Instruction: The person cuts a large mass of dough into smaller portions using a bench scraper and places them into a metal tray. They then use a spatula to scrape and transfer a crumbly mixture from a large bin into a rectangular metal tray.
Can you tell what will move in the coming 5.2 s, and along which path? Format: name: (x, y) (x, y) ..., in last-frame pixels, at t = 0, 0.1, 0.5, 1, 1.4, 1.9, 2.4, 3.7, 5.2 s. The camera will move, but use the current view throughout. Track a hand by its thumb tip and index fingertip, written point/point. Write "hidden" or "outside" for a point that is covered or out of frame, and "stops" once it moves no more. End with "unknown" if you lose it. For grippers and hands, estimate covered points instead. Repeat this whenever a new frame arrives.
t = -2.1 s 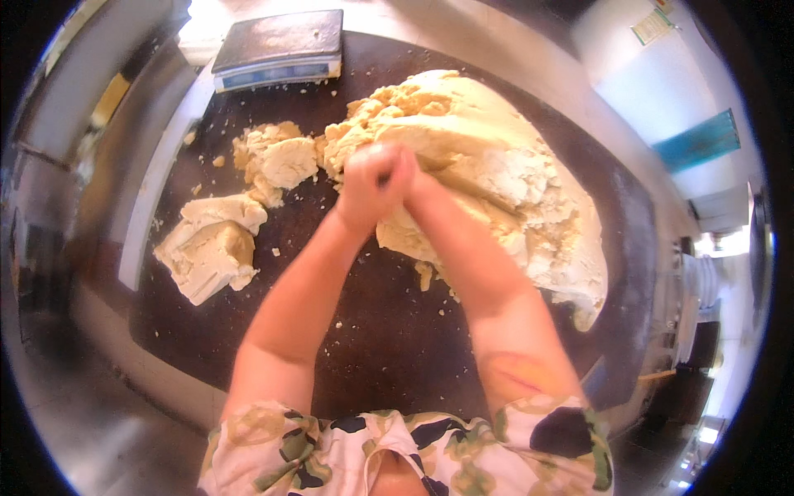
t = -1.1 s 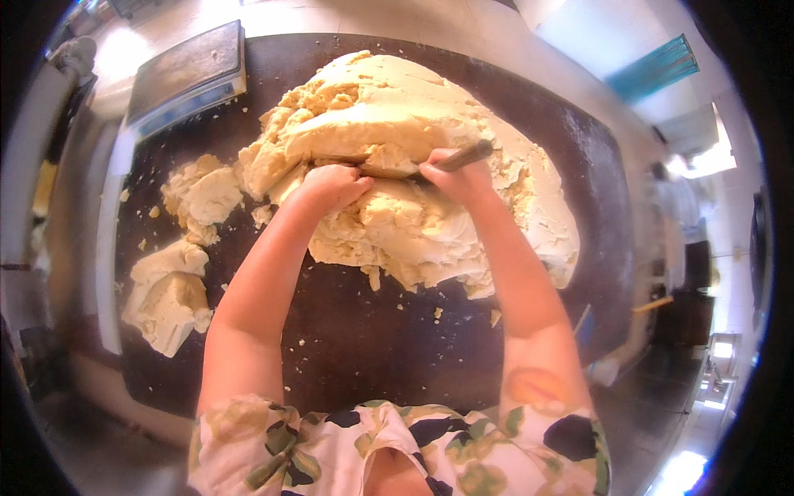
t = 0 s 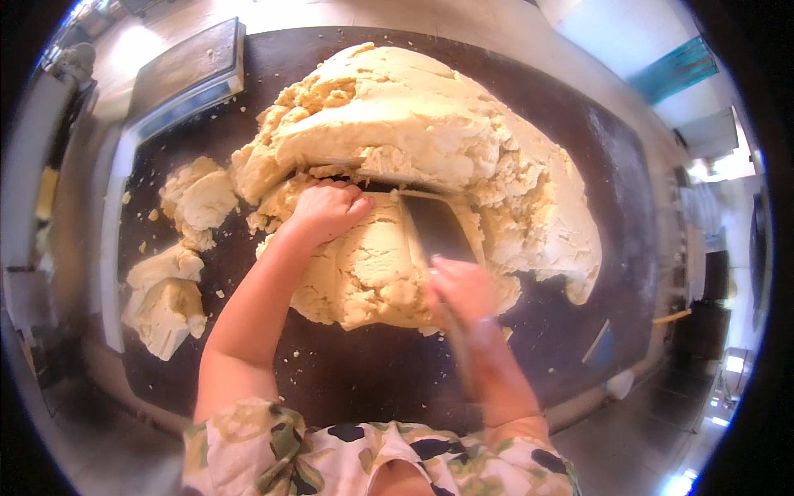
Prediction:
metal cleaver: (442, 243) (490, 219) (561, 178) (560, 200) (560, 200) (560, 200) (560, 200) (560, 200) (368, 363)
dough slab, cut down to a chunk: (378, 258) (384, 251) (388, 248) (365, 249) (371, 315) (374, 345) (393, 360) (462, 343) (462, 343)
left hand: (369, 200)/(356, 197) (369, 196)/(355, 193) (366, 192)/(354, 190) (325, 200)/(328, 190) (297, 318)/(297, 295) (318, 358)/(320, 334) (344, 369)/(340, 342) (345, 377)/(329, 350) (413, 328)/(404, 295)
right hand: (430, 283)/(435, 276) (486, 260)/(486, 261) (534, 206)/(522, 189) (397, 189)/(405, 186) (407, 317)/(424, 288) (424, 369)/(431, 347) (457, 380)/(463, 353) (550, 263)/(536, 267) (352, 441)/(346, 454)

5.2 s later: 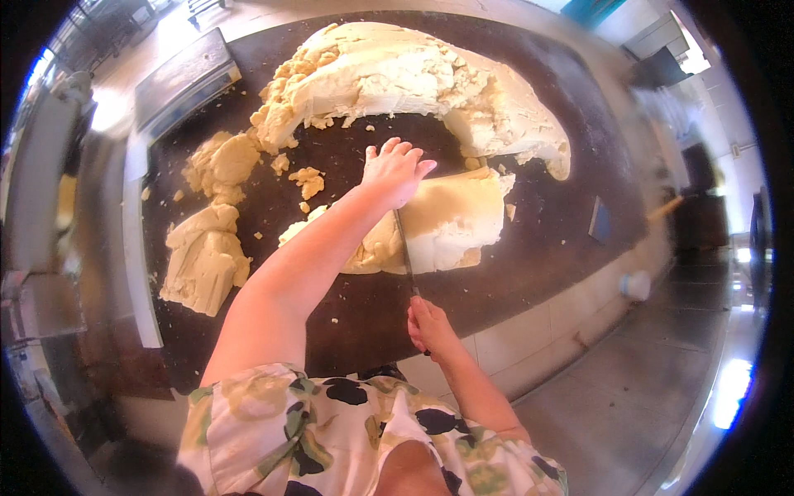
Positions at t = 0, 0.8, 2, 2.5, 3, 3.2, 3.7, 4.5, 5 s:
metal cleaver: (404, 246) (390, 230) (472, 233) (466, 218) (461, 214) (439, 207) (565, 200) stops
dough slab, cut down to a chunk: (428, 223) (428, 223) (428, 223) (428, 223) (428, 223) (428, 223) (428, 223) (475, 198) (459, 206)
tapered dough chunk: (354, 242) (343, 238) (252, 236) stops
thick dough block: hidden hidden hidden (447, 221) (435, 221) (400, 230) (383, 241) stops
left hand: (431, 163)/(417, 153) (340, 204)/(333, 204) (520, 152)/(500, 151) (491, 153)/(475, 151) (467, 158)/(443, 173) (387, 166)/(397, 182) (426, 244)/(429, 216) (447, 222)/(432, 197) (434, 207)/(413, 195)
right hand: (415, 298)/(412, 318) (382, 282)/(382, 298) (503, 287)/(498, 306) (486, 261)/(485, 277) (472, 258)/(465, 272) (454, 267)/(453, 271) (488, 260)/(491, 262) (527, 181)/(528, 173) (492, 178)/(478, 169)

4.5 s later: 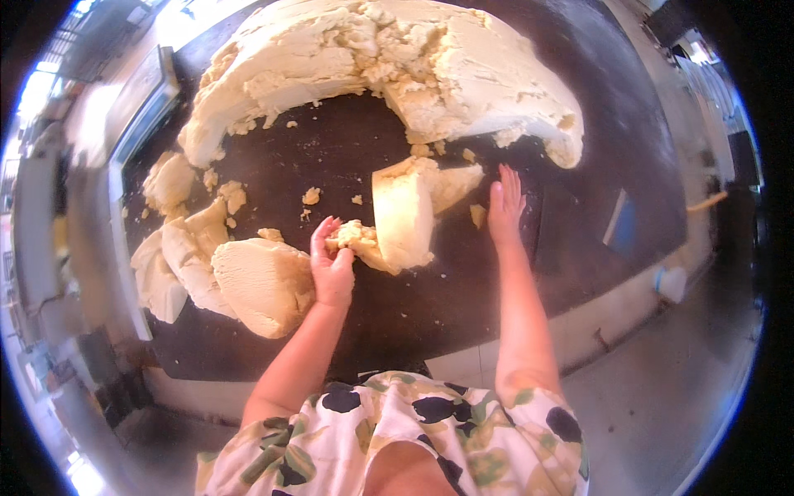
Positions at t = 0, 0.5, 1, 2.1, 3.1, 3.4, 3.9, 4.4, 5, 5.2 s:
dough slab, cut down to a chunk: (407, 211) (370, 234) (387, 219) (134, 378) hidden hidden hidden hidden hidden hidden
left hand: (350, 252)/(334, 218) (328, 235)/(311, 217) (375, 234)/(339, 206) (122, 434)/(111, 404) (104, 444)/(106, 435) (90, 428)/(90, 422) (77, 407)/(77, 403) (73, 396)/(75, 394) (85, 358)/(88, 359) (88, 357)/(91, 358)
right hand: (495, 183)/(502, 168) (399, 198)/(389, 180) (437, 204)/(418, 180) (139, 405)/(129, 368) unknown

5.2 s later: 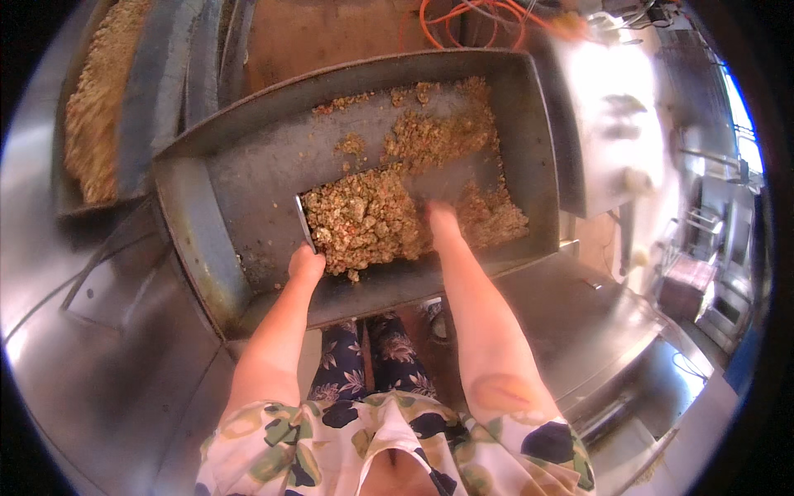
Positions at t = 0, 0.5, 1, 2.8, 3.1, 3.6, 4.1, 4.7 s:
rectangular metal scoop tray: (360, 223) (353, 212) (406, 253) (707, 386) (517, 284) (236, 309) (139, 250) (158, 240)
steel bench scraper: (559, 428) (559, 428) (559, 428) (559, 428) (559, 428) (559, 428) (586, 454) (346, 287)
heap of crumbly nut filling: (362, 221) (357, 209) (418, 259) outside outside hidden hidden hidden
left hand: (320, 255)/(309, 249) (305, 250)/(306, 239) (290, 346)/(284, 269) unknown
right hand: (427, 201)/(430, 203) (426, 183)/(415, 186) (572, 274)/(545, 242) outside outside outside/(602, 490) (589, 453)/(590, 438) (354, 297)/(338, 287)

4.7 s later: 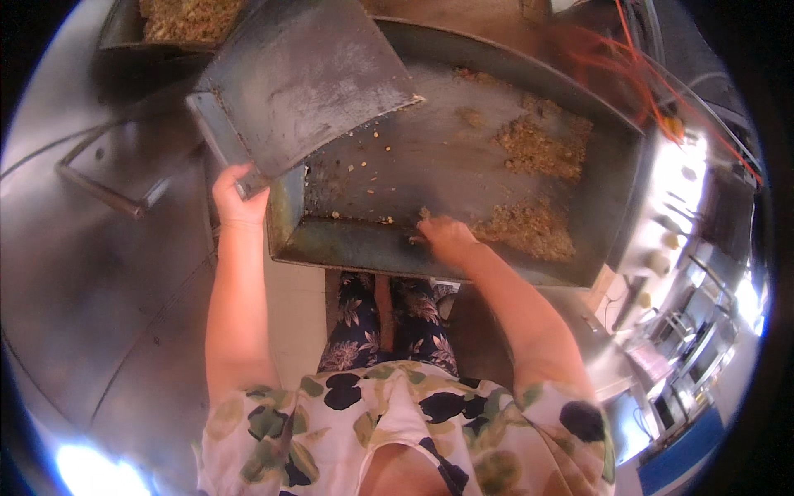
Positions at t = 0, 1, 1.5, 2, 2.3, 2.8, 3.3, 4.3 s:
rectangular metal scoop tray: (304, 89) (298, 101) (288, 83) (274, 95) (271, 99) (252, 99) (255, 105) (348, 116)
steel bench scraper: (423, 227) (383, 139) (455, 129) (528, 126) (531, 112) (570, 126) (540, 134) (473, 176)
loose crumbly nut filling: (536, 186) (536, 186) (536, 186) (518, 190) (512, 192) (510, 216) (506, 223) (524, 216)
left hand: (239, 168)/(243, 160) (234, 171)/(238, 156) (241, 170)/(241, 147) (231, 172)/(231, 153) (230, 174)/(229, 158) (220, 178)/(221, 163) (220, 181)/(221, 170) (293, 175)/(283, 147)
right hand: (439, 238)/(428, 224) (381, 156)/(385, 140) (360, 100)/(370, 89) (542, 139)/(546, 126) (537, 117)/(533, 103) (573, 133)/(571, 117) (558, 145)/(553, 131) (479, 199)/(475, 188)

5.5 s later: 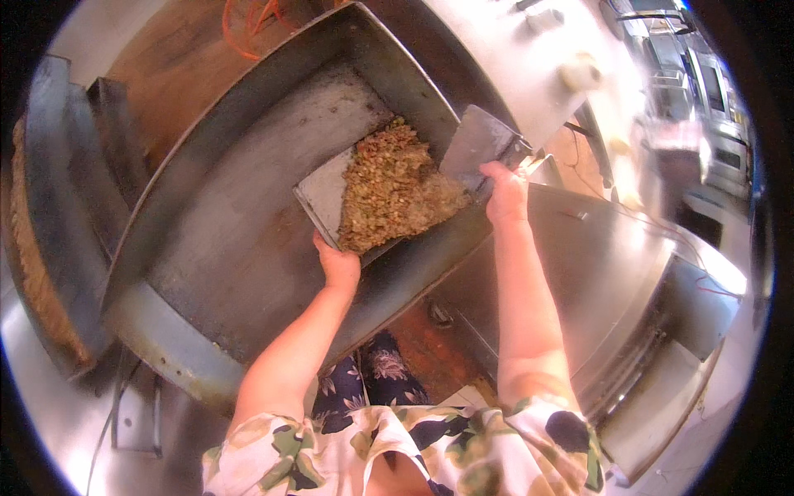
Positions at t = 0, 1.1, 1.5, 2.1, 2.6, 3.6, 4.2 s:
rectangular metal scoop tray: (378, 192) (315, 163) (363, 140) (698, 346) (683, 391) (264, 237) (283, 227)
steel bench scraper: (481, 149) (516, 150) (539, 268) (610, 432) (593, 439) (573, 248) (462, 171)
loose crumbly nut filling: (395, 186) (316, 159) (345, 123) (698, 367) (638, 414) hidden hidden
left hand: (346, 254)/(322, 229) (268, 250)/(260, 247) (246, 274)/(236, 260) (716, 328)/(719, 325) (699, 392)/(707, 371) (235, 303)/(221, 278) (266, 287)/(250, 266)
right hand: (485, 162)/(490, 147) (513, 154)/(511, 147) (542, 283)/(547, 260) (605, 440)/(611, 430) (591, 446)/(595, 440) (570, 272)/(577, 249) (472, 168)/(468, 168)

